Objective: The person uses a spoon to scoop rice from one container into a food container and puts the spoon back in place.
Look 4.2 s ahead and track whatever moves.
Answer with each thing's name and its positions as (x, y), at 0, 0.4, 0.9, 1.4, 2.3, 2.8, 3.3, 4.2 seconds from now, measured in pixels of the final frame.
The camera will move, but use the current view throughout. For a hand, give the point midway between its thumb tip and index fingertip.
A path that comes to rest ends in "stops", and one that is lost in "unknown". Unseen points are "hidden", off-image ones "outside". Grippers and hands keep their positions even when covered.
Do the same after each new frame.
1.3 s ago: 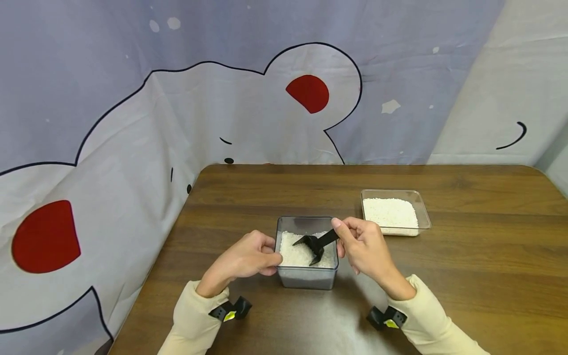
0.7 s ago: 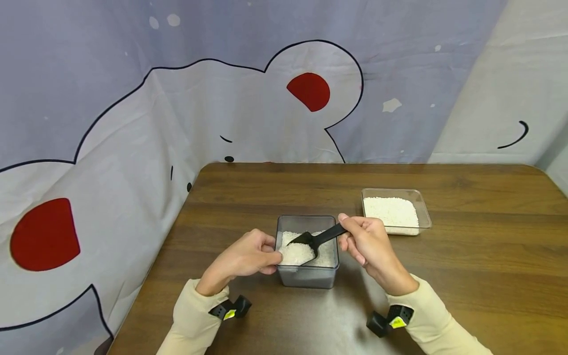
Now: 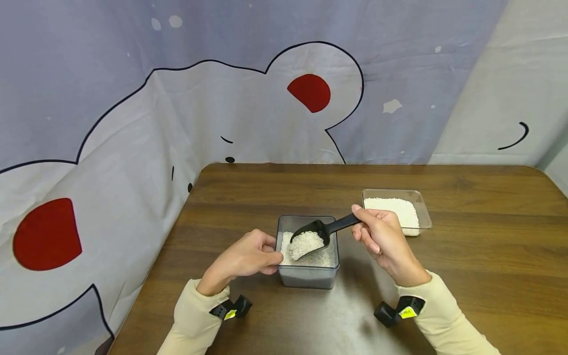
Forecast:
black plastic scoop: (324, 232) (326, 228) (343, 214) (377, 194) (418, 191) (419, 196) (419, 194) (378, 197)
right hand: (350, 215) (355, 213) (374, 202) (410, 190) (451, 184) (448, 184) (449, 183) (409, 187)

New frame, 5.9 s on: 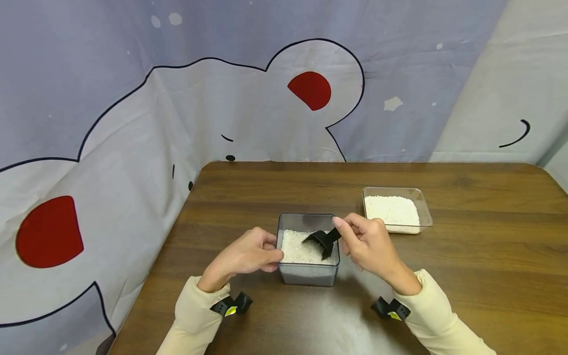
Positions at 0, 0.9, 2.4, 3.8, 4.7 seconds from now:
black plastic scoop: (326, 241) (317, 237) (343, 214) (432, 187) (447, 194)
right hand: (334, 232) (340, 221) (372, 201) (465, 182) (480, 182)

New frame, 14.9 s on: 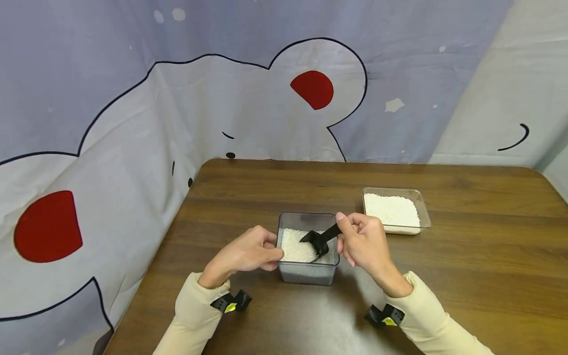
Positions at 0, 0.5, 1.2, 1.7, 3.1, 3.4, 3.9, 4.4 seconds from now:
black plastic scoop: (321, 240) (315, 238) (328, 232) (351, 217) (447, 194) (449, 194) (439, 195) hidden
right hand: (333, 226) (339, 223) (355, 219) (380, 206) (481, 188) (477, 188) (470, 191) unknown

